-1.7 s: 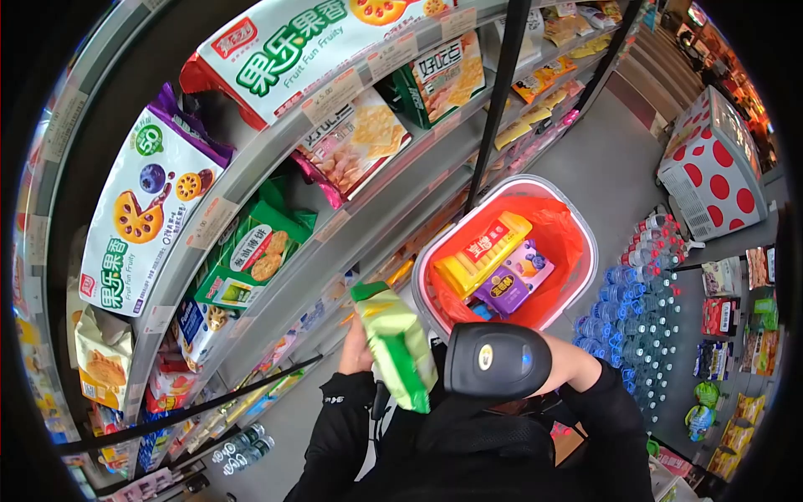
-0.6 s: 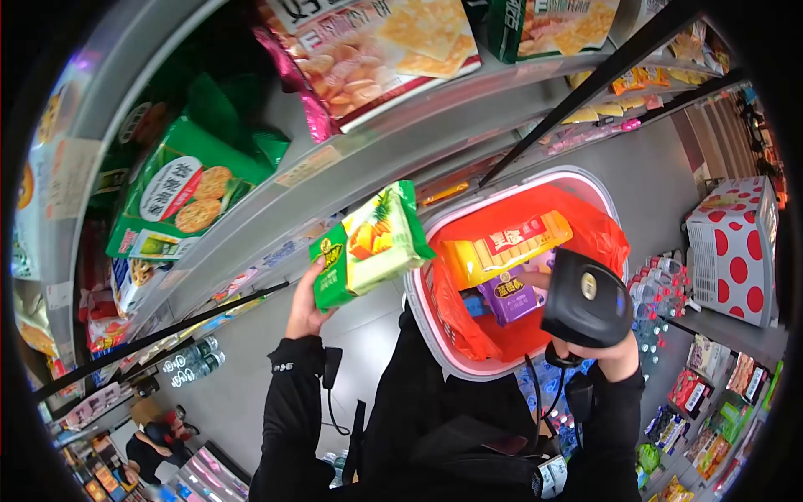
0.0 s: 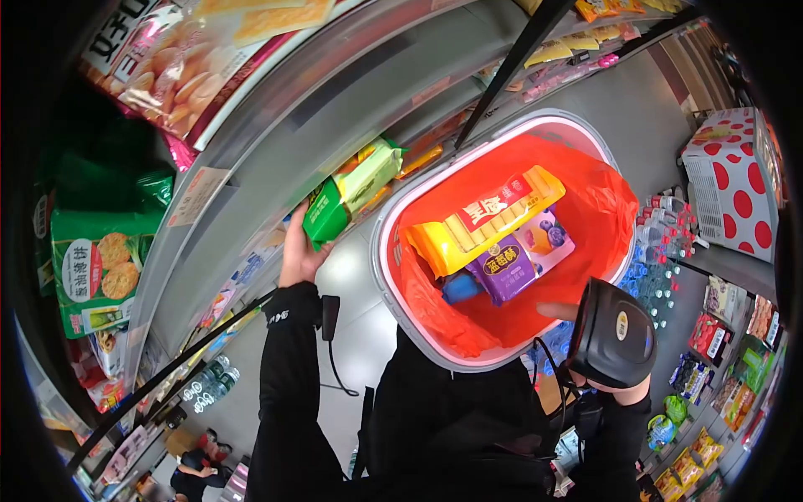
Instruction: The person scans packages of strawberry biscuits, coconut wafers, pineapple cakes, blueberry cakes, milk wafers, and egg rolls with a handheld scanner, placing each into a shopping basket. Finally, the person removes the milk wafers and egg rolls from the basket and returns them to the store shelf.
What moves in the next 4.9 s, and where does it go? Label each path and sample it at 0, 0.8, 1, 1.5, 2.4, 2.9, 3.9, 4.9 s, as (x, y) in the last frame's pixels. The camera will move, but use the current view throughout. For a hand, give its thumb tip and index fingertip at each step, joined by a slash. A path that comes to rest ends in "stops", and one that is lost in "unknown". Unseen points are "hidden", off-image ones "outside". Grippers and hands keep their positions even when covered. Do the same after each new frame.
black handheld barcode scanner: (615, 334) (634, 350) (632, 352) (631, 357) (662, 381) (607, 300) (655, 298) (674, 366)
green pineapple cake pack: (353, 190) (368, 157) (361, 160) (360, 161) (344, 175) stops
purple blueberry cake pack: (519, 255) (519, 255) (519, 255) (519, 255) (519, 255) (519, 255) (524, 263) (472, 348)
left hand: (306, 199)/(322, 198) (326, 168)/(313, 156) (318, 173)/(303, 163) (315, 180)/(301, 172) (333, 215)/(301, 197) (520, 304)/(528, 282) (527, 266)/(512, 262) (420, 440)/(395, 354)
right hand: (574, 359)/(570, 291) (604, 340)/(615, 296) (607, 340)/(611, 311) (636, 317)/(610, 310) (624, 383)/(625, 357) (611, 343)/(604, 316) (661, 332)/(655, 302) (656, 413)/(667, 348)

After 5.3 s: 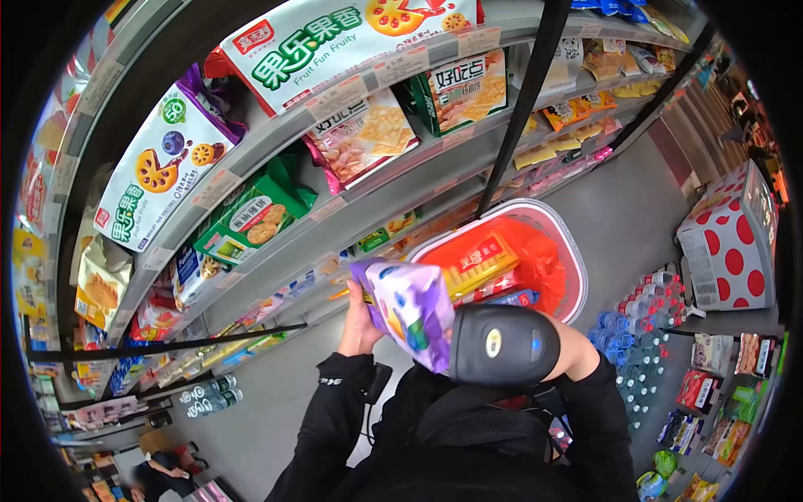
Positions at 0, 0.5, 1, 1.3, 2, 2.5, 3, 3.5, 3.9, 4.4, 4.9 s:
black handheld barcode scanner: (504, 345) (429, 339) (389, 328) (392, 328) (442, 353) (529, 286) (591, 267) (612, 277) (598, 278) (577, 294) (577, 291)
purple blueberry cake pack: (405, 311) (303, 329) (299, 338) (297, 339) (373, 311) (440, 294) (474, 254) (460, 208) (457, 207) (454, 210) (457, 200)
left hand: (346, 279)/(386, 268) (318, 276)/(341, 271) (310, 276)/(327, 277) (308, 276)/(327, 278) (327, 286)/(362, 284) (393, 292)/(409, 291) (434, 254)/(439, 254) (426, 204)/(438, 210) (427, 202)/(438, 213) (430, 209)/(431, 212) (436, 201)/(438, 200)
right hand: (510, 385)/(484, 328) (442, 380)/(424, 330) (399, 363)/(390, 344) (403, 366)/(391, 343) (448, 396)/(429, 333) (531, 330)/(519, 300) (595, 303)/(581, 252) (606, 303)/(595, 269) (592, 299)/(580, 269) (574, 320)/(565, 286) (569, 309)/(562, 280)

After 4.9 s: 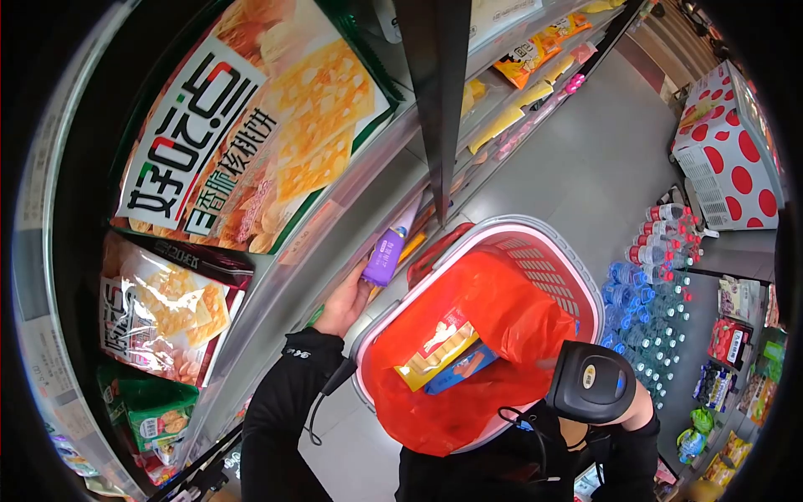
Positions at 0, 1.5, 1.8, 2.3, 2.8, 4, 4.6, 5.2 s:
black handheld barcode scanner: (591, 383) (611, 365) (624, 377) (547, 430) (609, 449) (580, 410) (583, 382) (597, 374)
blue milk wafer pack: (460, 368) (460, 368) (460, 368) (460, 368) (460, 368) (460, 368) (460, 368) (479, 374)
left hand: (364, 258)/(368, 250) (380, 276)/(372, 260) (385, 306)/(371, 283) (401, 428)/(407, 409) (431, 433)/(439, 416) (470, 384)/(471, 369) (489, 346)/(483, 339) (484, 364)/(480, 347)
right hand: (577, 416)/(568, 364) (598, 405)/(591, 345) (609, 425)/(604, 354) (555, 465)/(541, 427) (592, 481)/(598, 455) (594, 434)/(573, 407) (592, 413)/(576, 376) (600, 410)/(589, 368)

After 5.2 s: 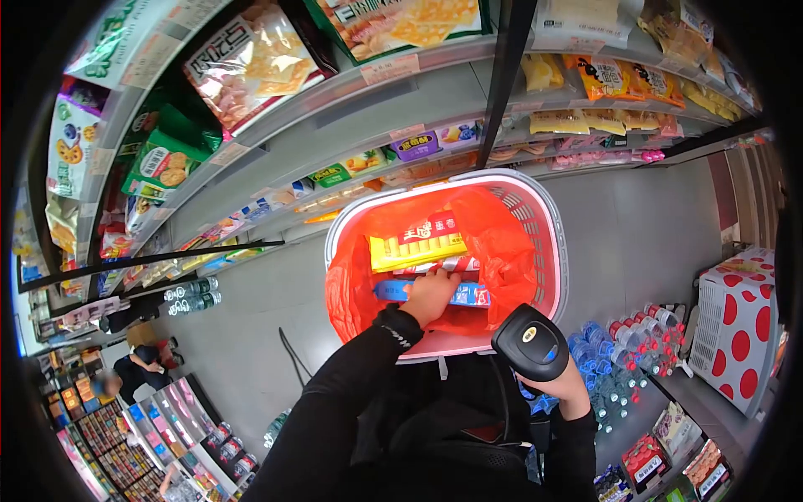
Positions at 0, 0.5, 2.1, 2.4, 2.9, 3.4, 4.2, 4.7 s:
black handheld barcode scanner: (531, 343) (550, 371) (521, 397) (514, 394) (516, 387) (456, 396) (318, 376) (366, 374)
blue milk wafer pack: (433, 294) (444, 305) hidden hidden hidden (294, 377) (283, 315) (299, 318)
left hand: (441, 295)/(446, 278) (421, 318)/(420, 290) unknown
right hand: (517, 379)/(526, 334) (527, 411)/(542, 359) (513, 439)/(515, 383) (509, 435)/(508, 382) (509, 427)/(509, 374) (444, 432)/(445, 373) (305, 413)/(316, 359) (346, 404)/(371, 357)

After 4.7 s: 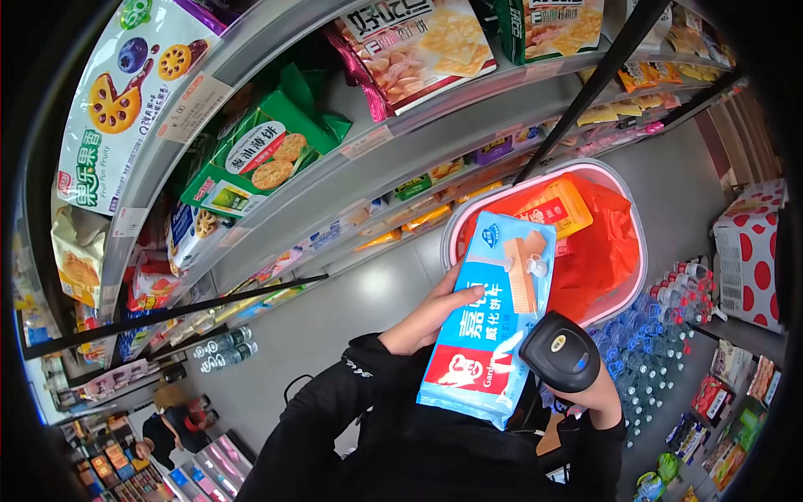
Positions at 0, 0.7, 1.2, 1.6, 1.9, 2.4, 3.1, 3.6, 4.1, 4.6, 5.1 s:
black handheld barcode scanner: (560, 353) (556, 356) (584, 346) (602, 350) (608, 351) (622, 344) (619, 329) (616, 331) (603, 295) (619, 256) (623, 260)
blue milk wafer pack: (489, 318) (462, 270) (446, 173) (488, 144) (500, 136) (493, 101) (487, 108) (499, 110) (482, 112) stops
yellow egg roll pack: (548, 211) (548, 211) (548, 211) (548, 211) (548, 211) (548, 211) (548, 211) (548, 211) (548, 211) (549, 213) (544, 234)
left hand: (484, 290)/(477, 263) (475, 247)/(466, 216) (464, 181)/(448, 123) (476, 170)/(513, 122) (498, 157)/(549, 117) (507, 104)/(519, 81) (478, 83)/(473, 71) (507, 83)/(499, 73) (548, 257)/(552, 243) (554, 243)/(543, 189) (545, 258)/(551, 208)
right hand: (547, 391)/(557, 336) (555, 384)/(544, 339) (585, 371)/(572, 331) (602, 379)/(593, 334) (607, 379)/(598, 335) (619, 374)/(612, 332) (620, 359)/(608, 315) (617, 359)/(604, 319) (605, 326)/(599, 287) (612, 283)/(615, 252) (618, 289)/(615, 267)

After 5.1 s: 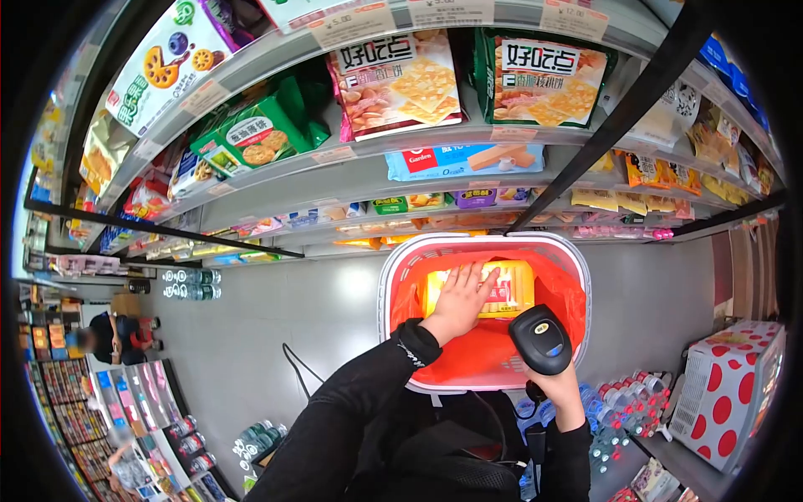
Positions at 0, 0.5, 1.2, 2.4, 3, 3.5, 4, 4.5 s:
black handheld barcode scanner: (541, 340) (544, 344) (505, 410) (409, 474) (378, 466) (299, 382) (284, 324) (311, 328)
yellow egg roll pack: (479, 289) (477, 290) (396, 319) (342, 383) (367, 406) (291, 329) (281, 294) (308, 300)
left hand: (477, 312)/(496, 267) (476, 319)/(500, 272) (363, 297)/(402, 304) (326, 368)/(368, 377) (344, 377)/(385, 391) (275, 300)/(310, 313) (263, 267)/(295, 286) (289, 277)/(326, 293)
right hand: (523, 365)/(531, 344) (526, 373)/(535, 349) (483, 440)/(502, 400) (393, 497)/(404, 458) (373, 489)/(382, 443) (292, 411)/(296, 356) (268, 357)/(285, 308) (298, 349)/(314, 307)

